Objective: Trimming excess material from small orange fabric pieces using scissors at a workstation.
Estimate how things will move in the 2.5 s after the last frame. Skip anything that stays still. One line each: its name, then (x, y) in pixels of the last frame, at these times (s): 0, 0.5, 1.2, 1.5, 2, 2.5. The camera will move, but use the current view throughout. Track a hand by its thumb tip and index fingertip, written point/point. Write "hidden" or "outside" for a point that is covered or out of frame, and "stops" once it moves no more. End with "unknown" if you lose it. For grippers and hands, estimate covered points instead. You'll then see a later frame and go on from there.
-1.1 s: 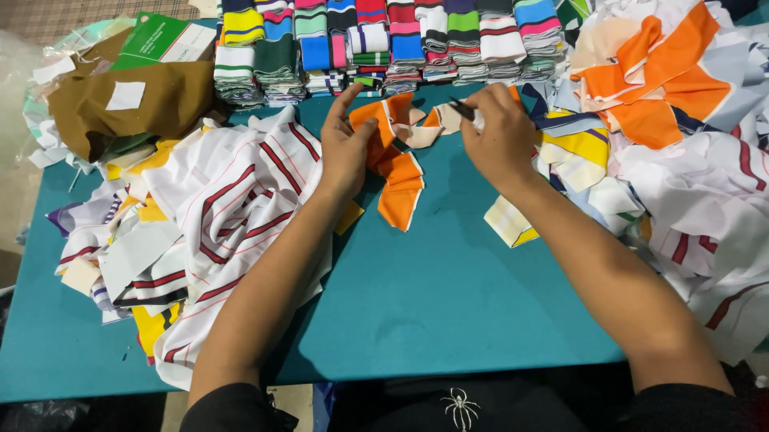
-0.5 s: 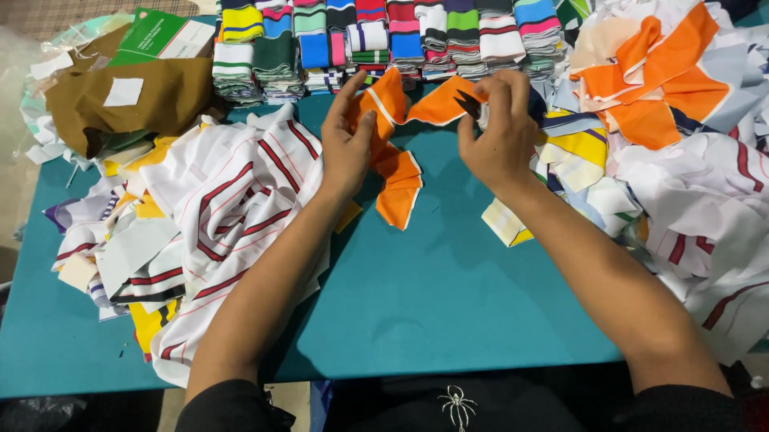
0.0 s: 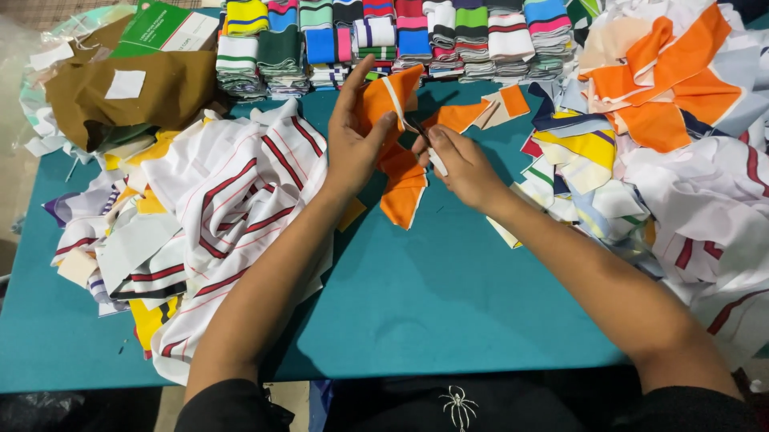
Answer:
left hand: (389, 110)/(369, 60) (407, 125)/(384, 62) (417, 131)/(393, 66) (418, 132)/(390, 66) (421, 134)/(395, 65) (415, 123)/(387, 66)

